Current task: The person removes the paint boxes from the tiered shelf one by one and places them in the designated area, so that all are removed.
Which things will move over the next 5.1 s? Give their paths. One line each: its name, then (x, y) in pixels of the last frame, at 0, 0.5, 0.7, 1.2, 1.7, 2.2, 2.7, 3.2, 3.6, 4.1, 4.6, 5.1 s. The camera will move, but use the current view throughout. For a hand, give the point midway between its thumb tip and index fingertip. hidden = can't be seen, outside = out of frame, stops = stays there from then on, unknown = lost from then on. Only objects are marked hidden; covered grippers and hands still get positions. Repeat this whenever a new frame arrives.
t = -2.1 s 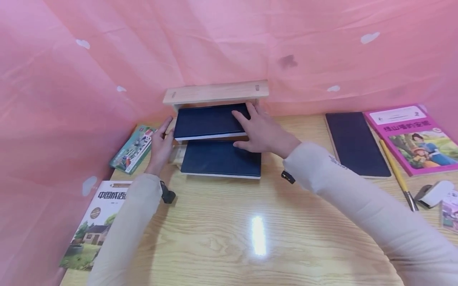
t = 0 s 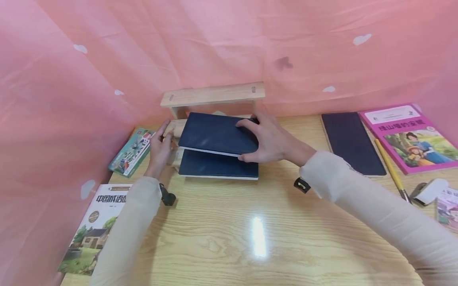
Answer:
dark navy flat box: (221, 135) (246, 144) (261, 148) (296, 147) (315, 138) (314, 131) (303, 137) (300, 138) (298, 140) stops
right hand: (245, 142) (273, 155) (288, 160) (323, 164) (338, 155) (333, 145) (316, 148) (308, 147) (305, 152) (305, 137) (261, 167) (240, 170)

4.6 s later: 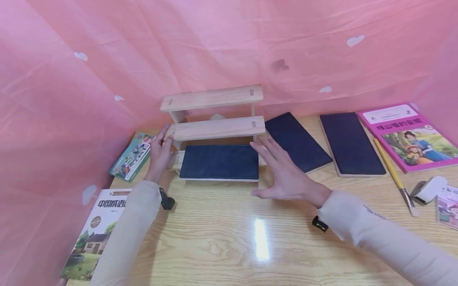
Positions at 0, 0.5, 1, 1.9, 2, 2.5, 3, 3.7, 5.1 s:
dark navy flat box: (220, 162) (220, 162) (219, 162) (221, 164) (222, 165) (232, 168) (256, 174) (296, 196) (296, 198)
right hand: (261, 168) (240, 171) (233, 166) (236, 170) (237, 171) (250, 176) (279, 184) (318, 209) (317, 210)

